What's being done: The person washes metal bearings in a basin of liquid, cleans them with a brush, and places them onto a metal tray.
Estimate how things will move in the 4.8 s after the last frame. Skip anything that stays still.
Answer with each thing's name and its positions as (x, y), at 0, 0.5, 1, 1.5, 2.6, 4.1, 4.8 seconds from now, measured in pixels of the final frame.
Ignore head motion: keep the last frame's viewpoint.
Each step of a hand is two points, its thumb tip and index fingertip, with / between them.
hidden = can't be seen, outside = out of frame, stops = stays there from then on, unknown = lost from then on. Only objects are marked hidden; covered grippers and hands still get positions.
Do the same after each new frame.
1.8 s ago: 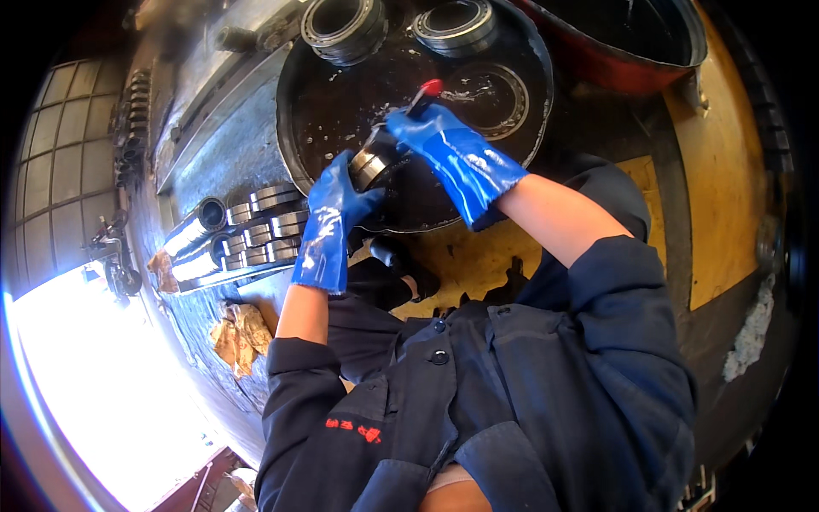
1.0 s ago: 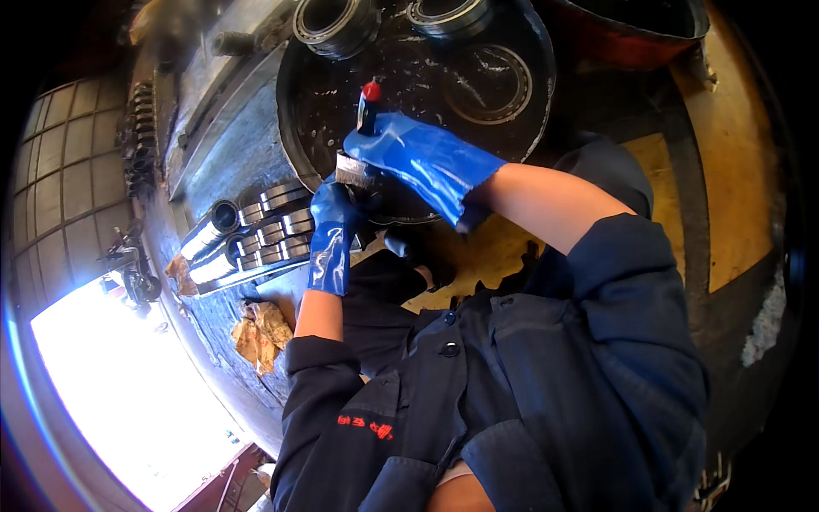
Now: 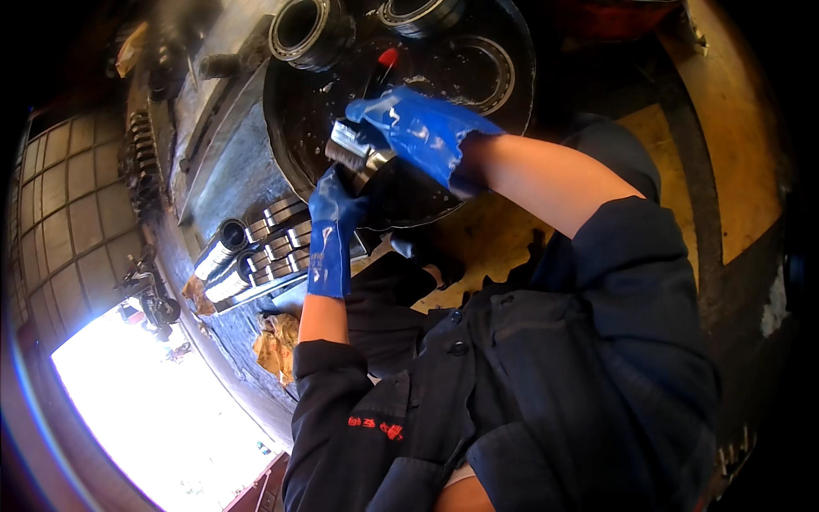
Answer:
steel roller bearing: (369, 170) (388, 152) (379, 161) (380, 164) (363, 176) (362, 182) (373, 176)
paintbrush with red-tipped handle: (362, 115) (409, 112) (370, 101) (417, 115) (377, 189) (426, 85) (426, 85)
left hand: (378, 190)/(355, 168) (391, 163)/(370, 138) (388, 183)/(360, 154) (379, 182)/(353, 154) (331, 161)/(349, 164) (357, 171)/(352, 176) (337, 159)/(358, 148)
right hand: (374, 137)/(360, 125) (401, 112)/(404, 120) (382, 123)/(365, 116) (407, 115)/(411, 128) (372, 189)/(374, 184) (419, 7)/outside (350, 185)/(356, 182)

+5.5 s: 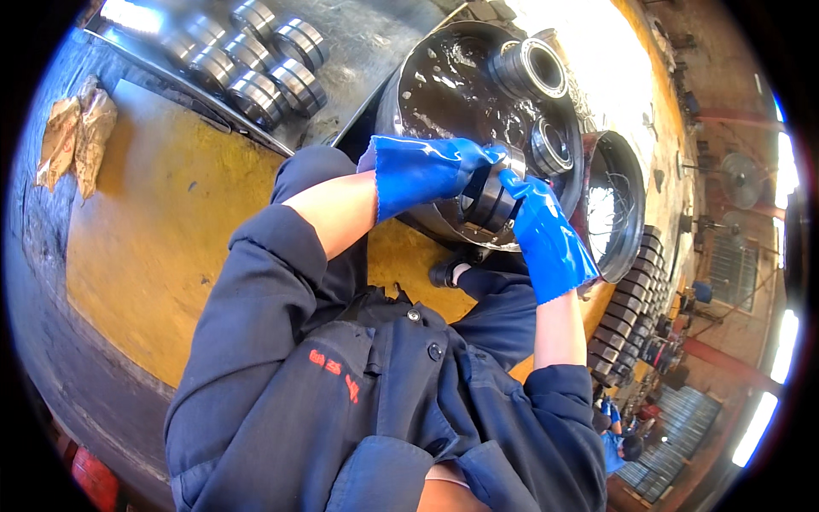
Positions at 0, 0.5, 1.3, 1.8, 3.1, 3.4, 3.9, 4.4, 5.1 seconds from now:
steel roller bearing: (494, 189) (494, 202) (493, 197) (488, 194) (487, 183) (431, 41) (329, 51) (332, 57) (336, 67)
left hand: (500, 149)/(504, 164) (496, 163)/(498, 176) (491, 170)/(496, 182) (487, 173)/(494, 185) (499, 141)/(508, 159) (418, 15)/(435, 30) (349, 26)/(348, 32) (288, 37)/(297, 40) outside
right hand: (518, 179)/(516, 178) (517, 190)/(514, 194) (504, 185)/(507, 193) (500, 181)/(501, 192) (514, 147)/(502, 156) (464, 47)/(455, 57) (352, 43)/(353, 50) (308, 49)/(312, 56) (398, 59)/(380, 58)

